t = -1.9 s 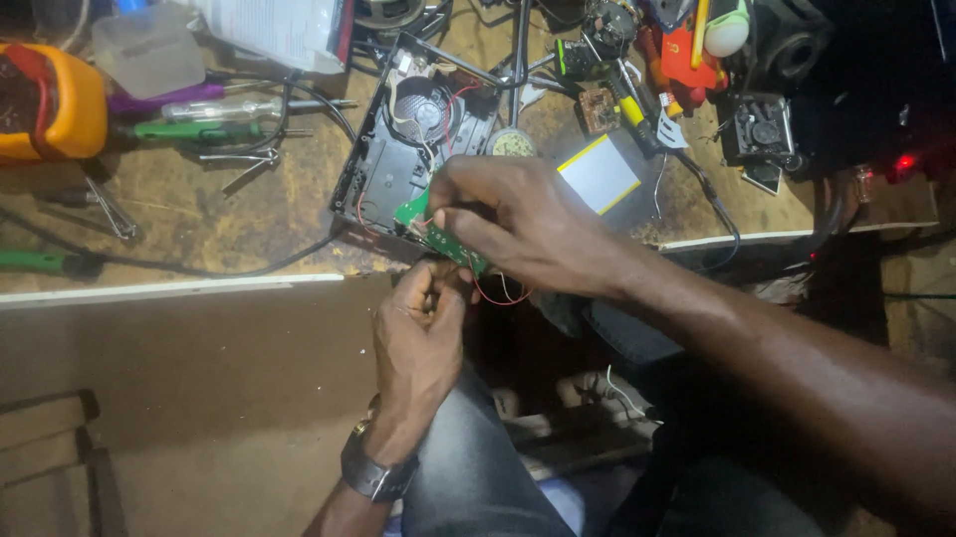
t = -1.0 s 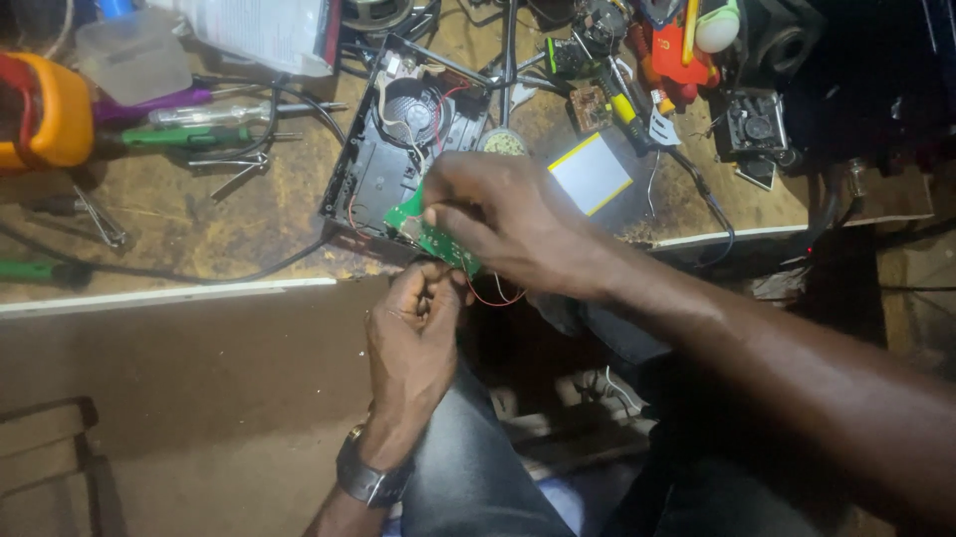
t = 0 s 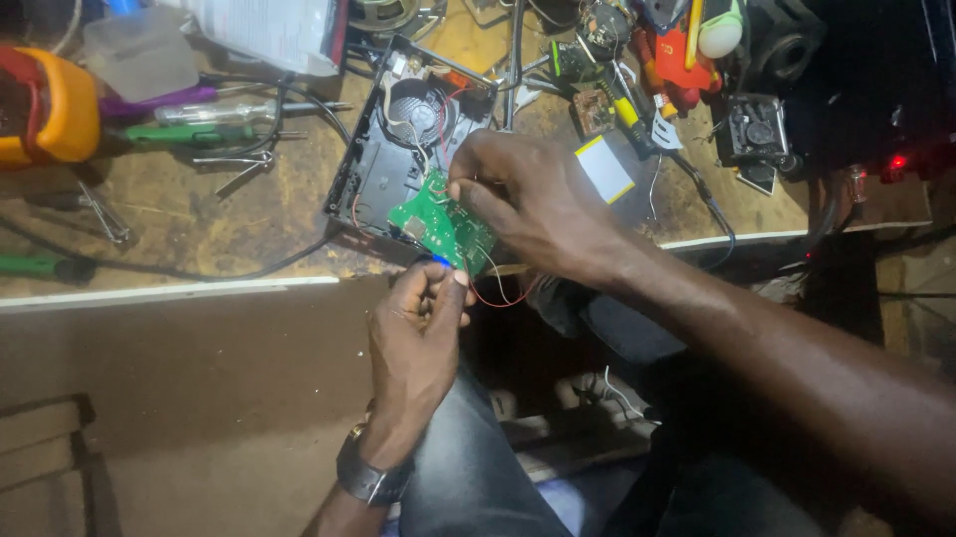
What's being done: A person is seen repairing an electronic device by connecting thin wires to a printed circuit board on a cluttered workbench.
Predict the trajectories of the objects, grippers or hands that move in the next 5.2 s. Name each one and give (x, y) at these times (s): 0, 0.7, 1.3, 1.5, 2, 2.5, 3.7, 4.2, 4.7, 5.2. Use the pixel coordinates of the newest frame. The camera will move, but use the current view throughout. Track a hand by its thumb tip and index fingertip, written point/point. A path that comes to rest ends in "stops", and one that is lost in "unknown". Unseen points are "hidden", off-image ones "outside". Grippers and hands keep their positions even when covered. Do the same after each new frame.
right hand: (459, 179)/(463, 191) (463, 176)/(466, 191) (461, 182)/(464, 196) (462, 181)/(465, 194) (456, 187)/(453, 193) (464, 181)/(463, 180) (466, 204)/(463, 208) (489, 223)/(488, 226) (482, 203)/(479, 216) (464, 179)/(455, 189)

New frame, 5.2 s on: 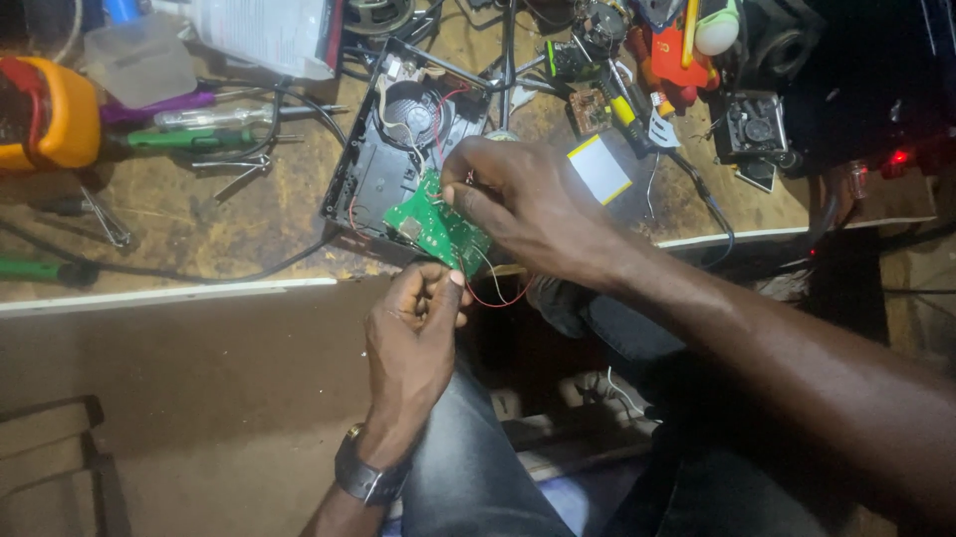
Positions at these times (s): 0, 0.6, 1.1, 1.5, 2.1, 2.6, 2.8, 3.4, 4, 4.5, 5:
right hand: (456, 181)/(448, 190) (452, 172)/(447, 183) (448, 178)/(449, 180) (452, 174)/(446, 181) (452, 167)/(442, 168) (454, 167)/(448, 159) (457, 167)/(451, 163) (476, 160)/(470, 174) (462, 166)/(454, 164) (463, 176)/(455, 184) (467, 167)/(459, 169)

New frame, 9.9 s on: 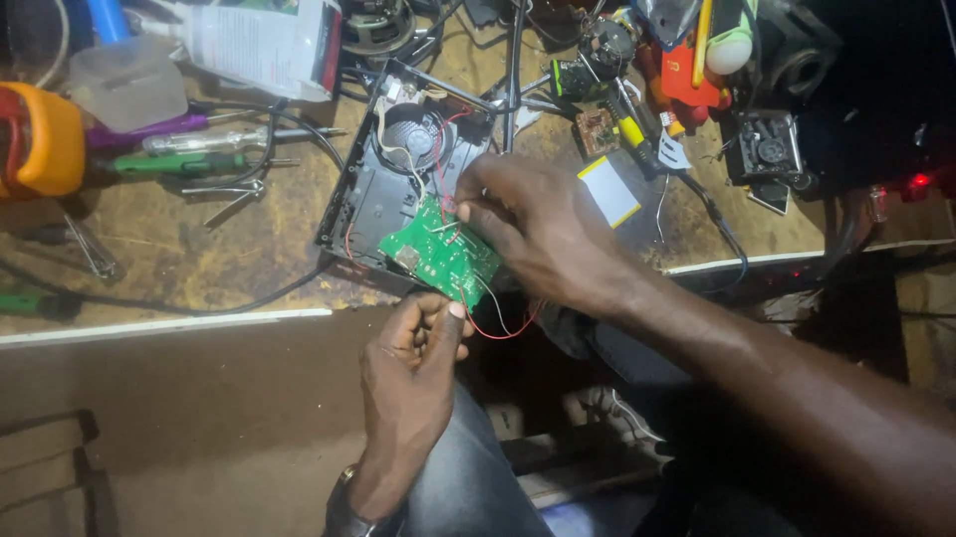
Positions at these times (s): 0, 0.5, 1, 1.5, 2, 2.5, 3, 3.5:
right hand: (461, 205)/(472, 214) (463, 204)/(468, 214) (462, 204)/(468, 214) (471, 190)/(476, 207) (462, 195)/(465, 211) (482, 215)/(482, 230) (458, 195)/(464, 222) (454, 204)/(463, 227)

